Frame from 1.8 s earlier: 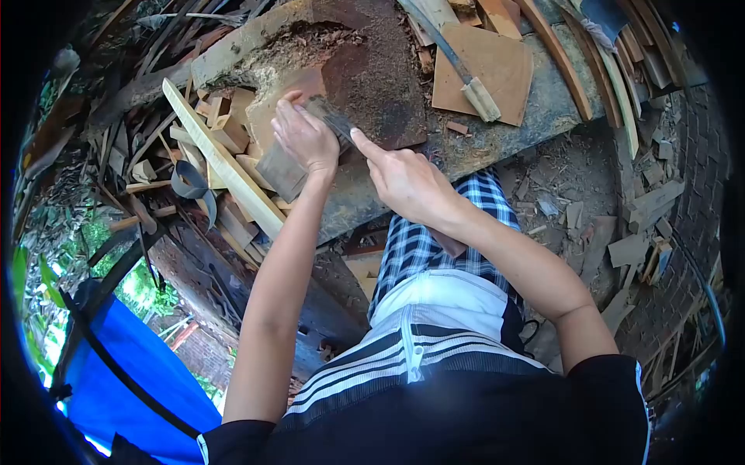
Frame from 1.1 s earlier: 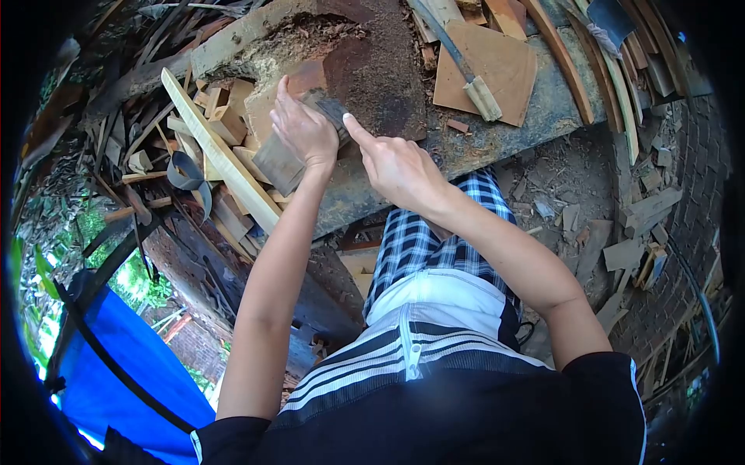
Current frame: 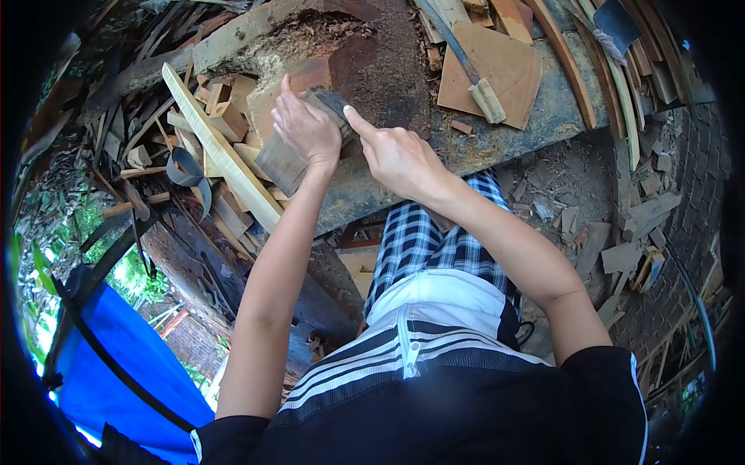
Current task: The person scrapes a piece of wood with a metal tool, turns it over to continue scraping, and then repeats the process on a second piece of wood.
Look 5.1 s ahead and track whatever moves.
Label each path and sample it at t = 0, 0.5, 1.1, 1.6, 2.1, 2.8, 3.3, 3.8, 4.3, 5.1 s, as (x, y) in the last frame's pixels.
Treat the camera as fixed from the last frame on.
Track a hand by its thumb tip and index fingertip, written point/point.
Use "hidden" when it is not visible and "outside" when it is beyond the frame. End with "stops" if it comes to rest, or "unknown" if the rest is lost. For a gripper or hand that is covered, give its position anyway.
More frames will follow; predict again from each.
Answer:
wide chisel with dark wooden handle: (346, 114) (357, 124) (369, 136) (363, 125) (363, 136) (362, 129) (354, 110) (363, 130) (360, 120) (361, 126)
left hand: (302, 100)/(285, 76) (303, 100)/(287, 77) (317, 92)/(316, 75) (310, 85)/(304, 90) stops
right hand: (374, 148)/(358, 114) (381, 155)/(366, 120) (385, 170)/(377, 131) (382, 156)/(372, 120) (378, 162)/(369, 125) (379, 158)/(368, 123) (371, 135)/(361, 101) (385, 162)/(373, 125) (380, 148)/(367, 112) (384, 156)/(371, 124)

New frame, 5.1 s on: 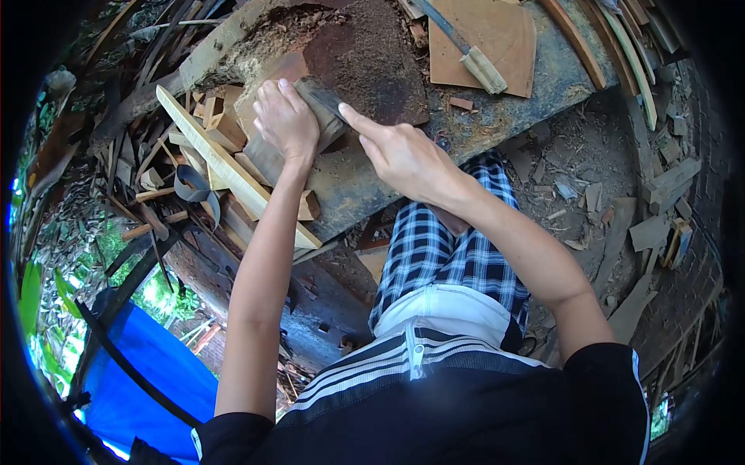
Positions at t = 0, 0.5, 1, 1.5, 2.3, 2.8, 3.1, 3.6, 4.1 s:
right hand: (370, 139)/(352, 108) (375, 151)/(359, 113) (366, 146)/(353, 110) (363, 133)/(348, 99) (371, 147)/(356, 113) (369, 153)/(357, 116) (356, 125)/(345, 91) (353, 131)/(342, 98) (355, 141)/(342, 104)

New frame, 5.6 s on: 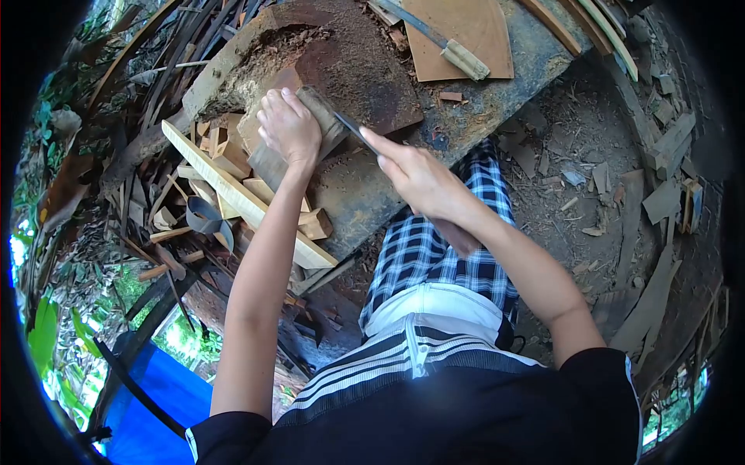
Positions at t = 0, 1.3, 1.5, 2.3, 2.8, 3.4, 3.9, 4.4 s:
wide chisel with dark wooden handle: (361, 136) (351, 123) (352, 128) (339, 115) (340, 117) (334, 112) (334, 116) (325, 95)
right hand: (385, 157)/(365, 125) (375, 146)/(359, 118) (379, 152)/(362, 123) (362, 141)/(348, 112) (366, 142)/(350, 114) (358, 132)/(339, 102) (361, 143)/(344, 113) (346, 114)/(333, 91)

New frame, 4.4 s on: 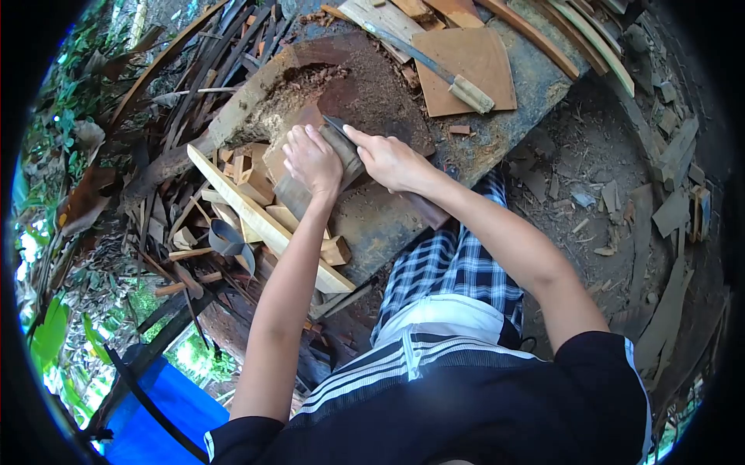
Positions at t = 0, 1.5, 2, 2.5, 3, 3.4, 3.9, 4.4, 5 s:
grey-brown wooden block: (318, 173) (292, 208) (275, 202) (298, 210) (321, 199) (304, 175) (287, 182) (296, 182) (302, 165)
wide chisel with dark wooden handle: (346, 133) (445, 51) (432, 78) (432, 78) (432, 78) (432, 78) (449, 60) (449, 49) (331, 121)
left hand: (309, 126)/(307, 133) (385, 233)/(239, 186) (196, 268)/(210, 200) (277, 206)/(293, 188) (292, 219)/(311, 206) (269, 202)/(277, 193) (321, 168)/(291, 149) (326, 163)/(302, 148) (326, 160)/(294, 122)
right hand: (364, 149)/(352, 128) (463, 70)/(446, 39) (305, 133)/(305, 105) (263, 249)/(254, 190) (322, 139)/(333, 150) (322, 128)/(332, 125) (449, 86)/(449, 62) (464, 75)/(461, 45) (378, 144)/(356, 109)

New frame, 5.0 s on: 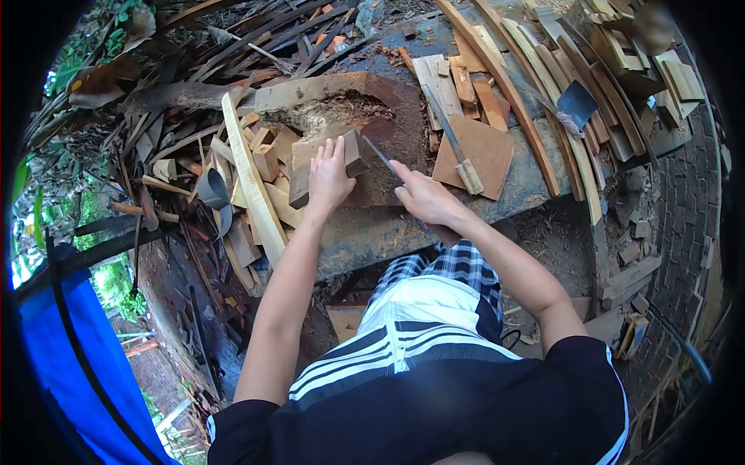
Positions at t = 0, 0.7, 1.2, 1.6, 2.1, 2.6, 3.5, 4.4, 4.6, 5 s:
grey-brown wooden block: (328, 170) (329, 169) (329, 171) (329, 170) (330, 171) (325, 171) (326, 165) (343, 180) stops
wide chisel with dark wooden handle: (388, 164) (390, 182) (378, 157) (374, 156) (368, 160) (361, 152) (363, 179) (392, 160) (388, 160) (386, 149)
left hand: (347, 175)/(340, 135) (347, 182)/(339, 136) (348, 182)/(339, 136) (351, 184)/(339, 137) (353, 183)/(339, 138) (350, 178)/(339, 136) (348, 165)/(341, 145) (362, 178)/(342, 145) stops
right hand: (397, 187)/(393, 155) (393, 200)/(389, 175) (384, 180)/(382, 161) (387, 180)/(381, 154) (389, 185)/(381, 156) (377, 159)/(374, 139) (387, 200)/(381, 167) (389, 172)/(395, 159) (389, 170)/(392, 158) (384, 170)/(386, 156)

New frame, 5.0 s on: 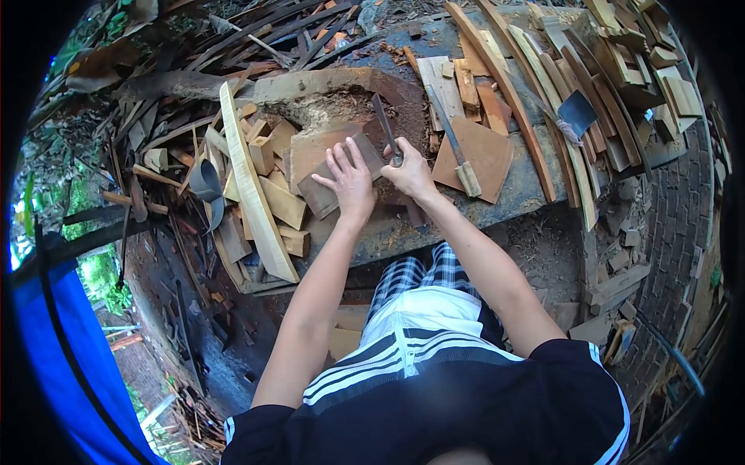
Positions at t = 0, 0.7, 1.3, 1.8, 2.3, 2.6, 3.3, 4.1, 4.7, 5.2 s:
grey-brown wooden block: (341, 176) (339, 164) (343, 177) (343, 176) (344, 175) (344, 176) (327, 155) (322, 150) stops
wide chisel with dark wooden handle: (393, 146) (401, 163) (386, 162) (398, 174) (395, 172) (392, 172) (429, 170) (379, 160) (376, 156) (358, 128)
left hand: (362, 177)/(346, 139) (353, 170)/(350, 137) (361, 179)/(351, 143) (361, 179)/(351, 143) (361, 178)/(349, 143) (361, 178)/(350, 142) (341, 149)/(341, 134) (327, 123)/(323, 121) stops
right hand: (386, 168)/(388, 153) (411, 181)/(406, 158) (396, 178)/(384, 154) (409, 188)/(394, 167) (406, 192)/(393, 168) (405, 189)/(390, 165) (431, 187)/(432, 161) (393, 192)/(384, 160) (391, 187)/(380, 157) (376, 155)/(359, 125)

